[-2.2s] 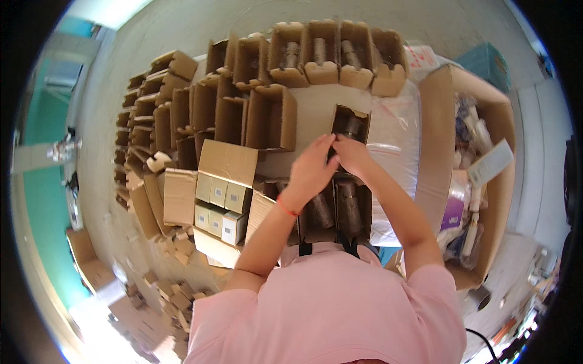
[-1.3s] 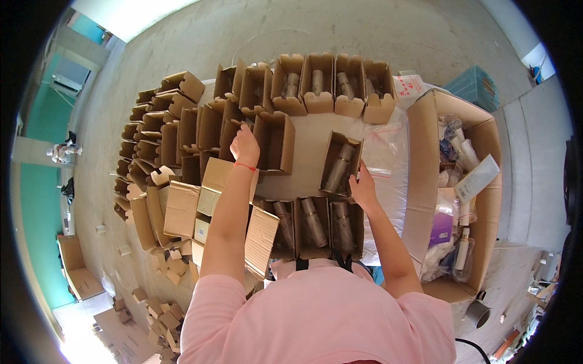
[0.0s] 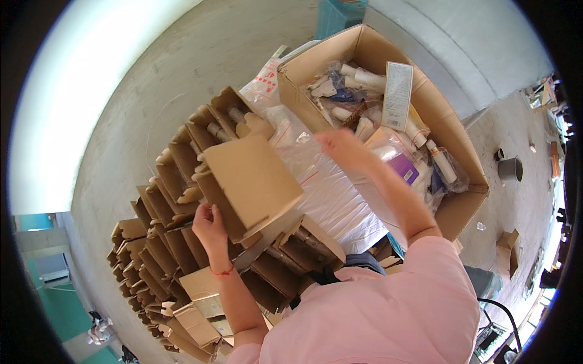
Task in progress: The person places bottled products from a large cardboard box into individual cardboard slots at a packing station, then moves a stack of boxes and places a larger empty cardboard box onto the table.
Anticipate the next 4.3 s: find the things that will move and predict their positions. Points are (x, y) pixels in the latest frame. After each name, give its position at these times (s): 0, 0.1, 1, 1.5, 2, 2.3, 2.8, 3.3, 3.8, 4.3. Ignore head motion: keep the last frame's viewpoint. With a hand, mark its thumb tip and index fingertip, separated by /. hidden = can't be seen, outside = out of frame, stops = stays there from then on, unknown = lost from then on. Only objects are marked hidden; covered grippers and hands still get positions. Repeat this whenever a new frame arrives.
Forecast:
open brown cardboard box: (234, 226) (233, 226) (223, 233) (223, 233) (223, 233) (223, 233) (223, 233) (223, 233) (229, 228) (196, 221)
open brown cardboard box: (248, 188) (256, 190) (266, 196) (266, 196) (266, 196) (261, 192) (270, 188) (267, 198) (270, 192) (216, 197)
open brown cardboard box: (194, 246) (194, 246) (194, 246) (194, 246) (194, 246) (194, 246) (194, 246) (194, 246) (194, 246) (177, 243)
bagged white bottle: hidden hidden hidden (233, 237) (233, 237) (233, 237) (233, 237) (233, 237) (237, 228) (208, 219)
bagged white bottle: (369, 80) (369, 80) (357, 81) (322, 204) (304, 199) (272, 195) (272, 182) (265, 204) (270, 198) (222, 198)
left hand: (216, 204)/(215, 203) (231, 201)/(229, 201) (248, 208)/(237, 195) (307, 238)/(302, 222) (281, 237)/(274, 229) (270, 219)/(260, 217) (277, 219)/(271, 220) (222, 230)/(202, 224) (217, 234)/(216, 237) (182, 224)/(181, 226)
right hand: (320, 150)/(314, 139) (339, 113)/(336, 102) (381, 78)/(376, 69) (350, 185)/(334, 163) (306, 209)/(300, 194) (271, 199)/(268, 188) (280, 197)/(281, 181) (278, 194)/(270, 173) (293, 192)/(288, 177) (251, 201)/(248, 186)

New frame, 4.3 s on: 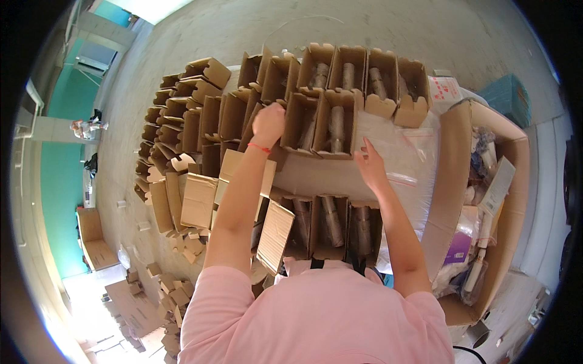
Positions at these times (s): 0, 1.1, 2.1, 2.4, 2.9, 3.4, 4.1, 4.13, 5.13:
open brown cardboard box: (258, 121) (322, 124) (377, 162) (375, 156) stops
bagged white bottle: hidden hidden hidden hidden (496, 174) (426, 191) (378, 217) (383, 199) (369, 152)
left hand: (281, 111)/(277, 112) (264, 105)/(257, 110) (357, 154)/(354, 147) (355, 154)/(354, 144) (363, 154)/(364, 142) (411, 218)/(411, 188) (341, 195)/(347, 184) (338, 183)/(343, 173) (354, 177)/(348, 176)
right hand: (360, 154)/(366, 141) (399, 208)/(400, 200) (480, 161)/(488, 154) (480, 162)/(482, 157) (501, 173)/(506, 171) (476, 201)/(464, 177) (388, 250)/(392, 218) (389, 243)/(393, 211) (361, 173)/(363, 171)

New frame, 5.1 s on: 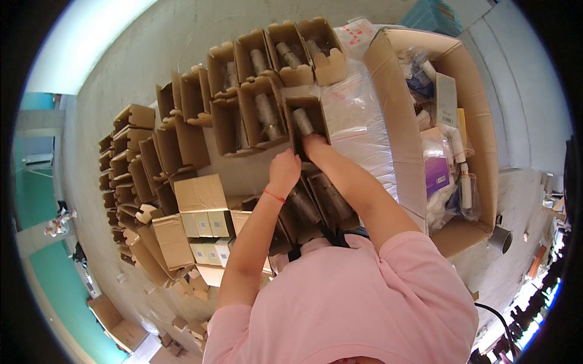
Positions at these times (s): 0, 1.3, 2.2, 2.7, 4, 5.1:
open brown cardboard box: (307, 126) (294, 106) stops
open brown cardboard box: (189, 144) (189, 144) (178, 158) (168, 152) (341, 112) (339, 118)
bagged white bottle: (304, 125) hidden (294, 110) stops
bagged white bottle: (457, 146) (457, 146) (463, 143) (458, 155) (357, 134) (343, 121)
left hand: (296, 155)/(290, 157) (286, 158)/(284, 150) (181, 174)/(174, 170) (168, 159)/(167, 165) (328, 146)/(327, 133) (333, 163)/(333, 143)
right hand: (306, 148)/(307, 144) (433, 114)/(452, 104) (466, 146)/(460, 143) (463, 168)/(455, 155) (365, 136)/(359, 123) (403, 70)/(401, 64)

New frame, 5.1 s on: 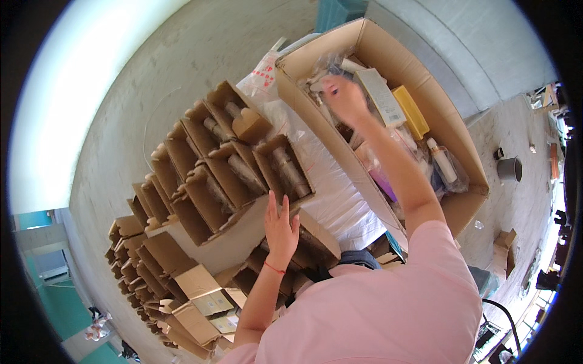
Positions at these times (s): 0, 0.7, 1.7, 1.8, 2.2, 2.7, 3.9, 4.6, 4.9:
open brown cardboard box: (167, 255) (167, 255) (158, 260) (162, 256) (162, 257) (173, 248) hidden (326, 198) (323, 189)
bagged white bottle: (352, 66) hidden (339, 218) (312, 251) (287, 286) (319, 234) (335, 222) (350, 226) (330, 206)
left hand: (295, 215)/(287, 197) (298, 207)/(291, 191) (156, 258)/(154, 260) (165, 258)/(163, 261) (167, 260)/(168, 263) (175, 293)/(167, 283) (318, 217)/(306, 191) (345, 264)/(342, 243) (315, 222)/(314, 210)
right hand: (327, 91)/(324, 84) (355, 75)/(357, 72) (337, 196)/(322, 199) (306, 235)/(296, 246) (310, 305)/(303, 292) (330, 267)/(317, 257) (346, 250)/(347, 231) (346, 239)/(347, 223) (328, 206)/(326, 197)

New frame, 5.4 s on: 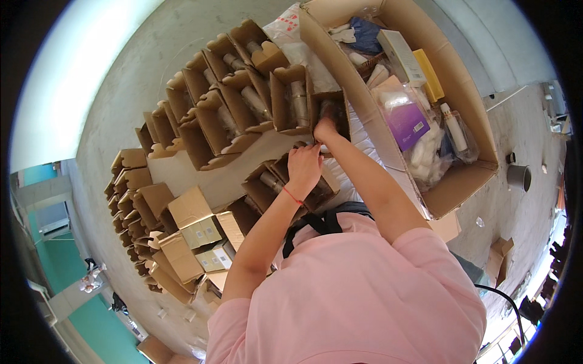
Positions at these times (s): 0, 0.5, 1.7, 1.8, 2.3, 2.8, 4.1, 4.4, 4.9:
open brown cardboard box: (291, 99) (291, 99) (298, 99) (298, 98) (325, 115) (136, 184) (153, 176) (157, 176) (185, 163)
open brown cardboard box: (331, 116) (333, 114) (338, 118) (338, 118) (338, 118) (338, 118) (291, 87) (296, 87) (291, 86)
bagged white bottle: (299, 103) (299, 103) (302, 103) (302, 104) (326, 111) (138, 173) (154, 172) (163, 172) (194, 160)
bagged white bottle: (328, 114) (334, 116) (333, 121) (333, 121) (333, 121) (333, 121) (284, 94) stops
left hand: (320, 157)/(319, 147) (351, 162)/(355, 149) (327, 139)/(317, 125) (327, 140)/(320, 129) (302, 154)/(279, 121) (130, 208)/(131, 202) (145, 198)/(148, 202) (145, 194)/(145, 199) (177, 179)/(180, 184)
right hand: (318, 134)/(332, 106) (333, 109)/(331, 113) (358, 133)/(366, 121) (355, 144)/(361, 135) (373, 160)/(372, 152) (290, 172)/(274, 155) (314, 92)/(307, 75) (318, 94)/(314, 79) (314, 92)/(312, 80)

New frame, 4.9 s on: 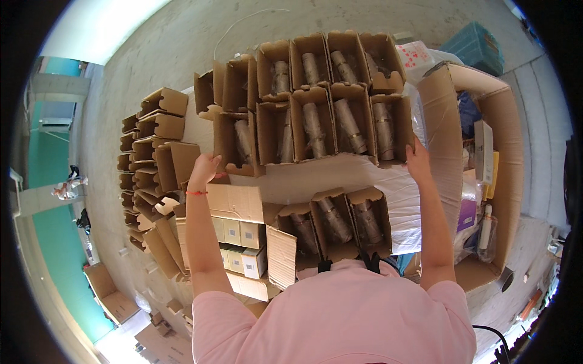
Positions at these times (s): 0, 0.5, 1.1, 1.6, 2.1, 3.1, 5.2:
bagged white bottle: (243, 140) (249, 130) hidden hidden hidden hidden (256, 126)
purple and peach product box: (467, 203) (467, 203) (467, 203) (467, 203) (459, 204) (475, 140) (475, 140)
left hand: (220, 156)/(220, 162) (232, 147)/(226, 147) (318, 215)/(317, 199) (332, 237)/(332, 222) (331, 238)/(334, 229) (337, 241)/(340, 230) (184, 168)/(184, 168)
right hand: (408, 145)/(409, 132) (401, 143)/(407, 132) (445, 199)/(450, 188) (469, 173)/(487, 169) (456, 196)/(466, 185) (466, 205)/(477, 201) (352, 260)/(359, 238)

